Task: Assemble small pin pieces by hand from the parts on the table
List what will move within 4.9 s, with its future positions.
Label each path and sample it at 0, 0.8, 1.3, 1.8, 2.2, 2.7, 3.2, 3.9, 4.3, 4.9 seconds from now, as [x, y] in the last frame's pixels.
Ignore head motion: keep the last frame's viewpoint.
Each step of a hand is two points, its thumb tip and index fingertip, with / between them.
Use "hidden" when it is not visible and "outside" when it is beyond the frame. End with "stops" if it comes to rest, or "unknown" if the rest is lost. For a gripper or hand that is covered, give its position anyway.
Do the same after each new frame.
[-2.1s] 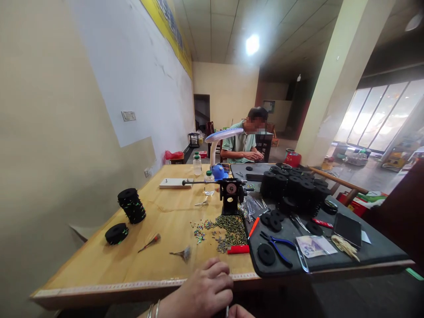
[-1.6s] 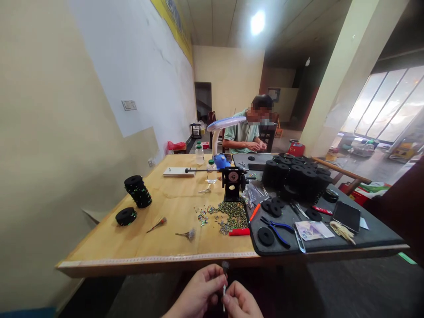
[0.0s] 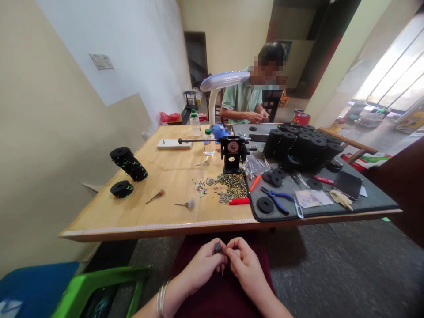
pin bundle with dark head and white stem: [219, 254] [224, 251] [217, 249] [215, 249] [217, 250] [228, 248] [220, 241] [215, 247] stops
left hand: [227, 259]/[225, 256] [234, 250]/[232, 251] [228, 241]/[224, 248] [226, 241]/[221, 248] [229, 246]/[225, 252] [236, 252]/[233, 258] [232, 241]/[229, 247] [227, 240]/[222, 245] [226, 239]/[222, 246] [229, 245]/[225, 250]
right hand: [227, 246]/[229, 251] [232, 243]/[235, 251] [242, 243]/[233, 242] [232, 247]/[234, 250] [229, 254]/[230, 244] [230, 265]/[226, 244] [229, 244]/[230, 255] [229, 244]/[234, 255] [226, 246]/[232, 258] [227, 243]/[230, 254]

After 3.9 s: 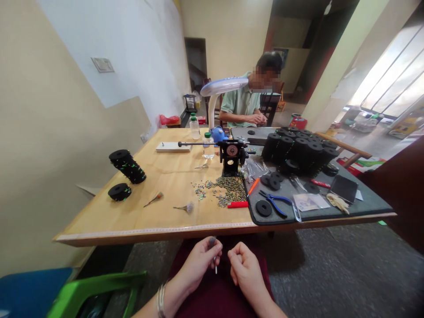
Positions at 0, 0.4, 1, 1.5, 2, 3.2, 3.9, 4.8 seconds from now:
left hand: [225, 244]/[220, 249] [225, 243]/[220, 250] [228, 248]/[223, 254] [227, 252]/[223, 258] [225, 254]/[224, 259] [223, 251]/[223, 250] [225, 249]/[223, 256] [225, 252]/[226, 256]
right hand: [227, 248]/[232, 259] [225, 250]/[230, 262] [226, 247]/[228, 258] [227, 245]/[229, 253] [229, 243]/[230, 253] [229, 256]/[231, 261] [222, 252]/[226, 261] [228, 246]/[231, 255]

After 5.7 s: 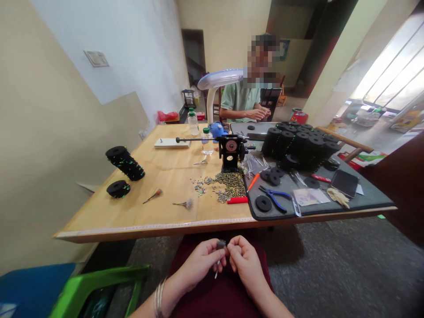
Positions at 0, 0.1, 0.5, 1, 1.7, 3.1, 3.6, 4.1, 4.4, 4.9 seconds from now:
pin bundle with dark head and white stem: [219, 254] [218, 251] [215, 247] [215, 248] [220, 248] hidden [214, 237] [200, 230] [206, 240] [219, 240]
left hand: [230, 249]/[225, 256] [229, 248]/[224, 253] [225, 242]/[219, 248] [225, 242]/[220, 248] [227, 250]/[223, 257] unknown
right hand: [226, 241]/[230, 249] [226, 241]/[230, 249] [225, 245]/[229, 255] [223, 246]/[227, 258] [226, 242]/[228, 249] [216, 258]/[222, 262] [225, 256]/[231, 257] [224, 249]/[233, 255] [230, 240]/[233, 249] [230, 243]/[232, 253]

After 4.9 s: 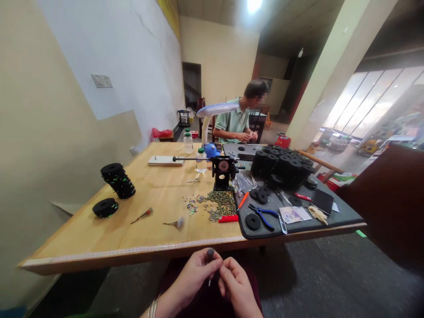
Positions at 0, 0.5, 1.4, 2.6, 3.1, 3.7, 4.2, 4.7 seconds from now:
pin bundle with dark head and white stem: [210, 261] [205, 256] [200, 249] [211, 265] [169, 194] [164, 200] stops
left hand: [225, 261]/[221, 266] [219, 249]/[215, 254] [214, 247]/[212, 249] [223, 271]/[216, 273] [173, 195]/[173, 191] [160, 189]/[159, 189] [160, 222]/[159, 224] [158, 230]/[159, 232]
right hand: [221, 263]/[222, 276] [221, 264]/[222, 275] [218, 260]/[219, 270] [227, 254]/[227, 260] unknown

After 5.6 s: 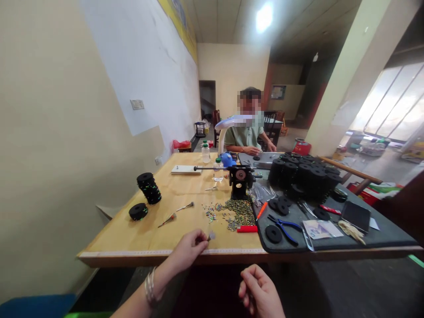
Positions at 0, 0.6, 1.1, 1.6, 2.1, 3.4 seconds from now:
pin bundle with fanned silver head: [209, 237] [231, 274] [234, 276] [230, 275] stops
left hand: [208, 241]/[206, 244] [234, 283]/[227, 287] [239, 284]/[230, 293] unknown
right hand: [244, 269]/[244, 280] [239, 270]/[240, 283] [236, 270]/[238, 281] [239, 274]/[242, 282] [239, 275]/[242, 291] [237, 273]/[238, 287]

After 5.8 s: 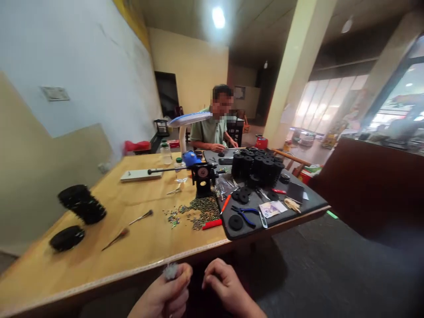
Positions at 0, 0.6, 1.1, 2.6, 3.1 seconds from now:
pin bundle with fanned silver head: [171, 274] [172, 253] [152, 243] [151, 248] [151, 248]
left hand: [187, 275]/[184, 284] [194, 249]/[188, 257] [154, 244]/[155, 239] unknown
right hand: [207, 276]/[205, 288] [197, 265]/[202, 274] [207, 258]/[210, 267] [263, 221]/[262, 220] [263, 215]/[265, 217]

